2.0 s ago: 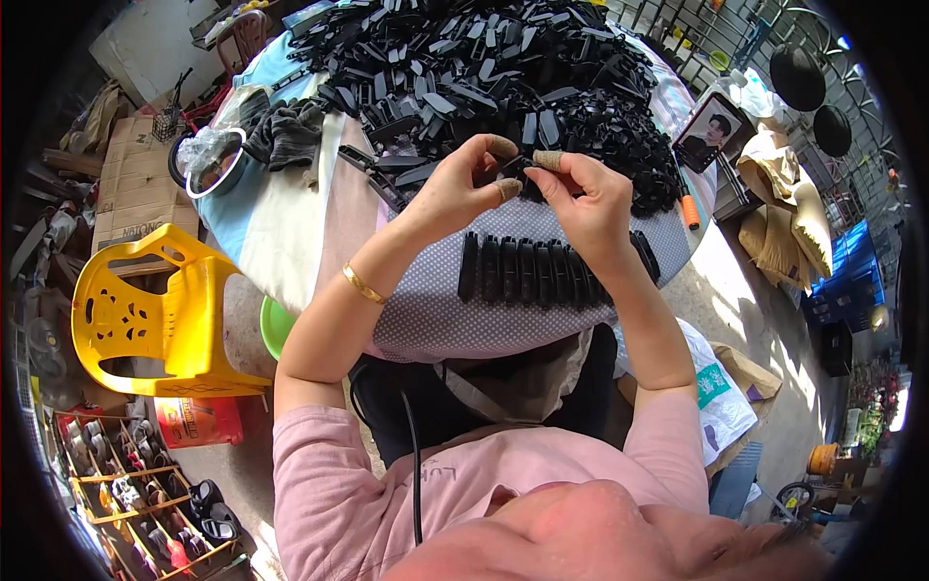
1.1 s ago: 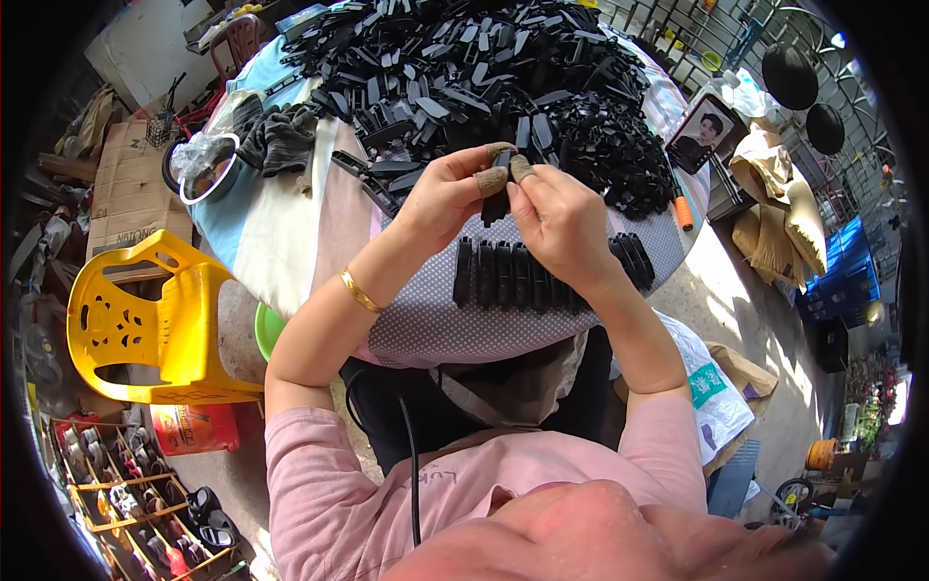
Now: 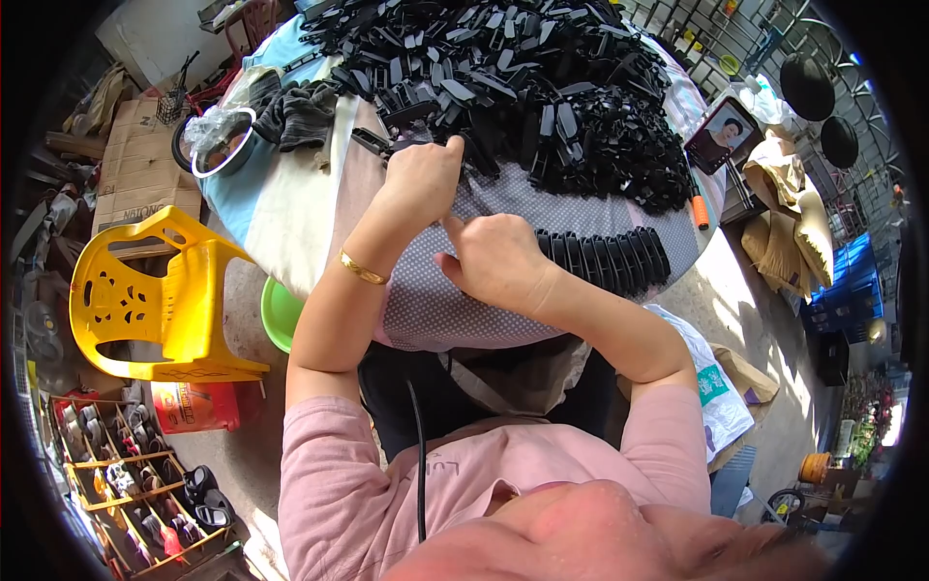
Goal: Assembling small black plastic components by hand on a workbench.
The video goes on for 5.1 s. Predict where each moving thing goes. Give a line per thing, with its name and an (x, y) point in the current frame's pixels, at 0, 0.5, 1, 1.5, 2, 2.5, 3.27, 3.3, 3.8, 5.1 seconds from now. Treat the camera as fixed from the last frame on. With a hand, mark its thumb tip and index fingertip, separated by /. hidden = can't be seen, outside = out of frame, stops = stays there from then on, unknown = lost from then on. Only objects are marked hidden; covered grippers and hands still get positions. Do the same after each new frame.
black plastic clip body: (488, 221) (469, 258) stops
black plastic clip body: hidden (489, 160) (506, 166) (535, 149) (544, 179) (537, 176) (486, 228) (484, 230) (453, 263) (453, 263)
black plastic clip body: hidden hidden hidden hidden hidden hidden hidden hidden (486, 148) (524, 163)
left hand: (441, 193)/(444, 150) (498, 151)/(506, 131) (501, 141)/(521, 131) (523, 154)/(533, 151) (535, 168)/(546, 149) (536, 172)/(545, 150) (449, 176)/(442, 154) (451, 180)/(447, 156) (491, 128)/(491, 133) (511, 146)/(523, 130)
right hand: (445, 258)/(458, 236) (542, 191)/(546, 189) (568, 151)/(552, 144) (554, 153)/(552, 146) (559, 156)/(566, 147) (544, 182)/(548, 164) (423, 260)/(437, 243) (423, 263)/(437, 248) (540, 182)/(552, 182) (541, 146)/(553, 146)

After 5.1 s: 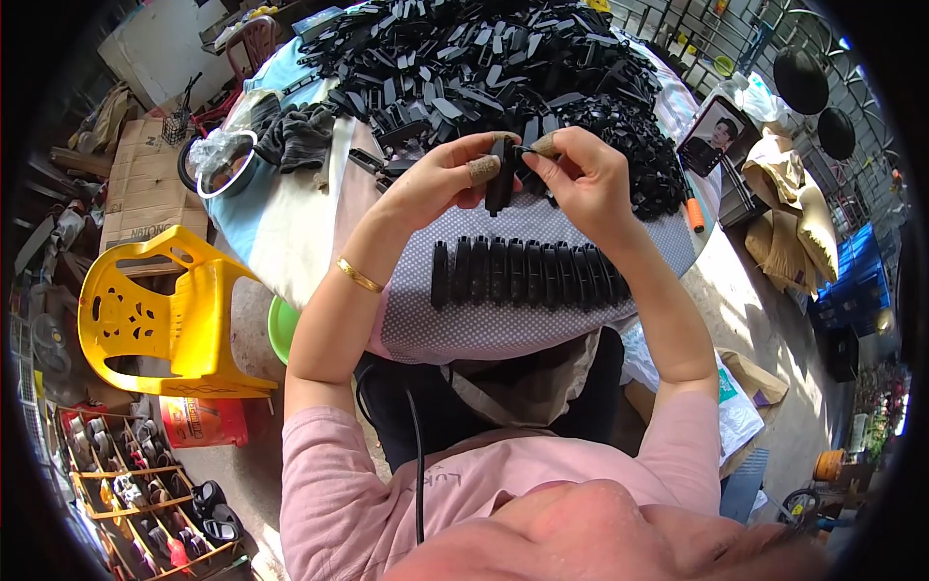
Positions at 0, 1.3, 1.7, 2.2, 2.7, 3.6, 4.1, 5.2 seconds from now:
black plastic clip body: (499, 176) (425, 241) (425, 281) (440, 283) stops
black plastic clip body: hidden (395, 192) (395, 192) (399, 197) (518, 161) (520, 188) (498, 192) (397, 255)
left hand: (498, 160)/(512, 145) (423, 214)/(430, 198) (423, 259)/(427, 230) (382, 206)/(396, 177) (516, 167)/(515, 143) (519, 178)/(529, 161) (493, 179)/(506, 171) (401, 275)/(396, 234)
right hand: (528, 159)/(539, 158) (543, 182)/(535, 166) (552, 201)/(555, 200) (548, 199)/(557, 194) (549, 183)/(543, 164) (539, 182)/(543, 172) (527, 200)/(521, 180) (559, 211)/(556, 199)

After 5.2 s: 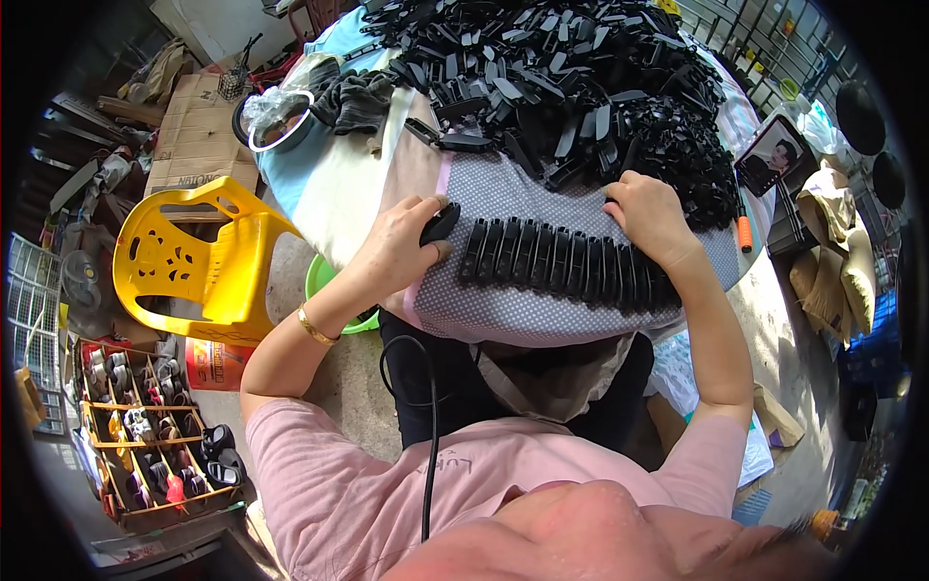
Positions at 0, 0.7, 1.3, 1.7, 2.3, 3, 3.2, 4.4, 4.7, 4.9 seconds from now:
black plastic clip body: (440, 225) (459, 249) stops
black plastic clip body: hidden hidden (566, 153) (563, 164) (569, 168) (569, 172) (571, 173) (442, 238) stops
black plastic clip body: (466, 144) (466, 144) (466, 144) (466, 144) (466, 144) (466, 144) (466, 144) (466, 144) (473, 141) (492, 144)
left hand: (443, 248)/(443, 207) (575, 178)/(554, 156) (579, 161)/(571, 140) (564, 147)/(580, 142) (571, 158)/(589, 146) (578, 159)/(587, 145) (577, 164)/(587, 148) (444, 190)/(450, 171) (470, 151)/(467, 136) (503, 144)/(504, 145)
right hand: (609, 207)/(608, 194) (607, 204)/(606, 191) (608, 176)/(607, 162) (601, 155)/(604, 145) (591, 167)/(599, 160) (606, 166)/(612, 162) (597, 168)/(601, 163) (604, 206)/(602, 192) (599, 202)/(597, 188) (603, 195)/(599, 182)

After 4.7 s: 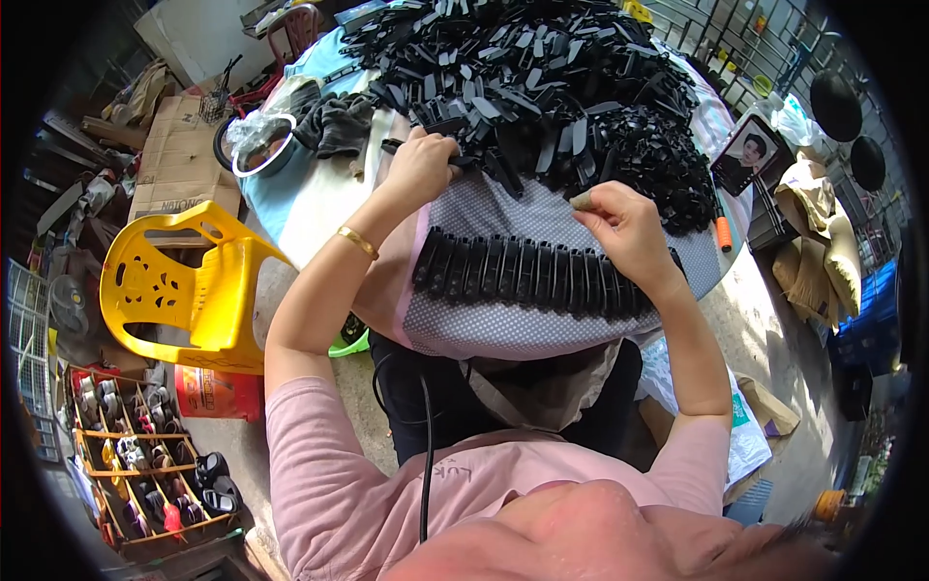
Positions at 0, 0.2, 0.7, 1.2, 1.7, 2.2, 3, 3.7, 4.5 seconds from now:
black plastic clip body: (456, 160) (476, 163) (548, 246) (545, 247) (409, 238) (418, 254) stops
black plastic clip body: (395, 147) (395, 147) (395, 147) (395, 147) (395, 147) (395, 147) (517, 200) (528, 206) (543, 207)
left hand: (453, 170)/(449, 155) (485, 163)/(486, 163) (531, 231)/(555, 221) (535, 252)/(547, 226) (403, 231)/(410, 218) (406, 194)/(411, 176) (494, 181)/(523, 182) (515, 197)/(524, 185) (527, 193)/(539, 178)
right hand: (581, 215)/(579, 201) (585, 208)/(580, 195) (571, 231)/(577, 222) (551, 265)/(558, 246) (616, 211)/(615, 201) (612, 202)/(616, 197) (548, 211)/(544, 197) (555, 196)/(556, 185) (560, 193)/(563, 182)

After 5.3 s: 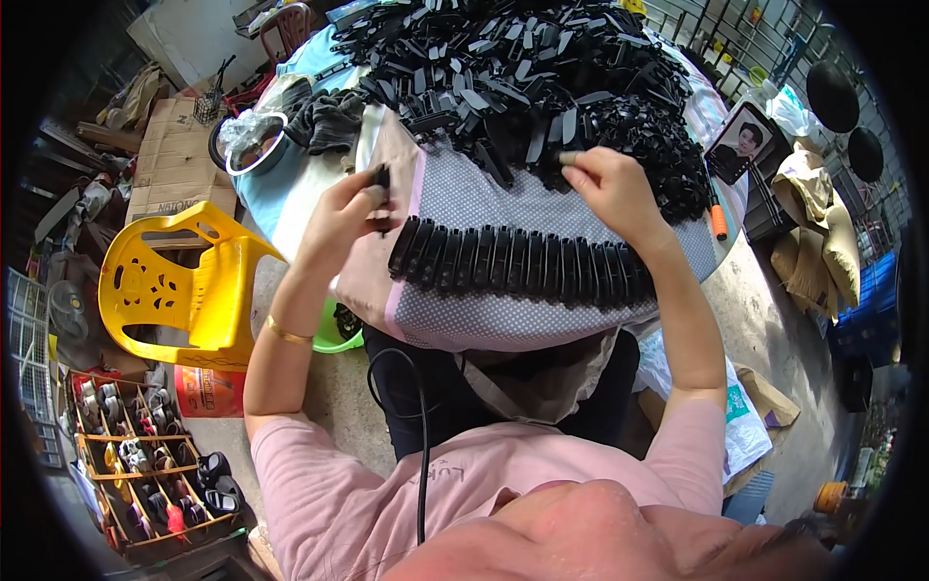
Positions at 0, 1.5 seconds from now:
black plastic clip body: (382, 198) (384, 265)
left hand: (375, 198)/(392, 181) (487, 176)/(496, 147)

